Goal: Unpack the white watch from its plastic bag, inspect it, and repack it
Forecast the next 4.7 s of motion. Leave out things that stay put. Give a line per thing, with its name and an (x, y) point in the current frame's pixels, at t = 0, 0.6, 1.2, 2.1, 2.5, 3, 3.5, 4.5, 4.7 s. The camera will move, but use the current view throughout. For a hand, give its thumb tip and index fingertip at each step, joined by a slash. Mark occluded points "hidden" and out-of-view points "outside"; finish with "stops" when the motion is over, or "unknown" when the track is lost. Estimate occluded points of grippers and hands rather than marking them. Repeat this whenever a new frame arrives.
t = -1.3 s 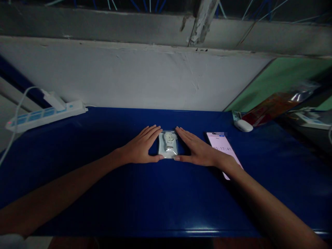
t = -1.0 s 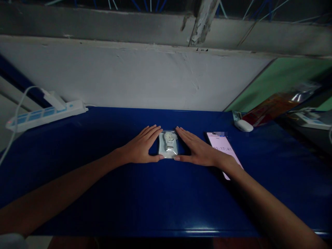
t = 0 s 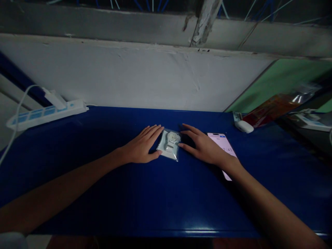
clear plastic bag with white card: (169, 145) (167, 142) (168, 142) (168, 142) (167, 141) (171, 137) (168, 142) stops
left hand: (160, 152)/(165, 129) (163, 152)/(164, 133) (163, 155)/(162, 131) (163, 154)/(162, 132) (163, 149)/(162, 134) (161, 149)/(160, 119) (159, 151)/(161, 130) stops
right hand: (180, 146)/(179, 133) (179, 149)/(176, 133) (181, 154)/(177, 131) (181, 152)/(177, 132) (180, 151)/(174, 133) (186, 134)/(182, 129) (178, 147)/(176, 130) (176, 154)/(175, 131) (178, 151)/(175, 131)

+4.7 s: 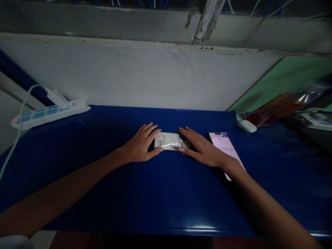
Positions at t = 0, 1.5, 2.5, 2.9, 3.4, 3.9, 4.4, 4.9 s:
white wristwatch: hidden hidden (180, 140) (181, 141) (198, 132) (208, 131) (184, 109) (169, 124)
clear plastic bag with white card: (169, 141) (167, 142) (167, 140) (166, 141) (166, 140) (166, 141) (156, 135) (156, 135)
left hand: (161, 149)/(162, 131) (157, 148)/(161, 132) (164, 147)/(163, 133) (164, 148)/(164, 132) (164, 148)/(164, 133) (164, 150)/(164, 130) (175, 142)/(179, 141) (174, 141)/(180, 148)
right hand: (179, 151)/(177, 130) (182, 143)/(176, 138) (186, 143)/(181, 137) (183, 146)/(175, 136) (196, 129)/(195, 131) (209, 119)/(194, 114) (177, 100)/(165, 98) (165, 110)/(153, 117)

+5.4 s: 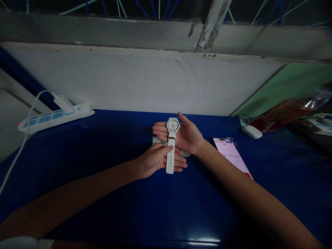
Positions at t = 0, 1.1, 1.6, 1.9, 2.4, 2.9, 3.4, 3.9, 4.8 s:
white wristwatch: (173, 128) (175, 126) (174, 128) (174, 128) (172, 129) (172, 128) (179, 123) (171, 130) (172, 137)
left hand: (177, 148)/(182, 155) (177, 140)/(182, 147) (175, 145)/(182, 154) (175, 145)/(183, 154) (177, 148)/(185, 155) (176, 147)/(184, 155) (161, 127)/(181, 148) (179, 145)/(183, 147) (180, 153)/(186, 157)
right hand: (177, 114)/(156, 124) (174, 109)/(170, 117) (165, 122)/(157, 120) (166, 122)/(159, 120) (171, 116)/(157, 124) (174, 114)/(156, 124) (180, 107)/(177, 113) (163, 123)/(160, 128) (167, 117)/(165, 128)

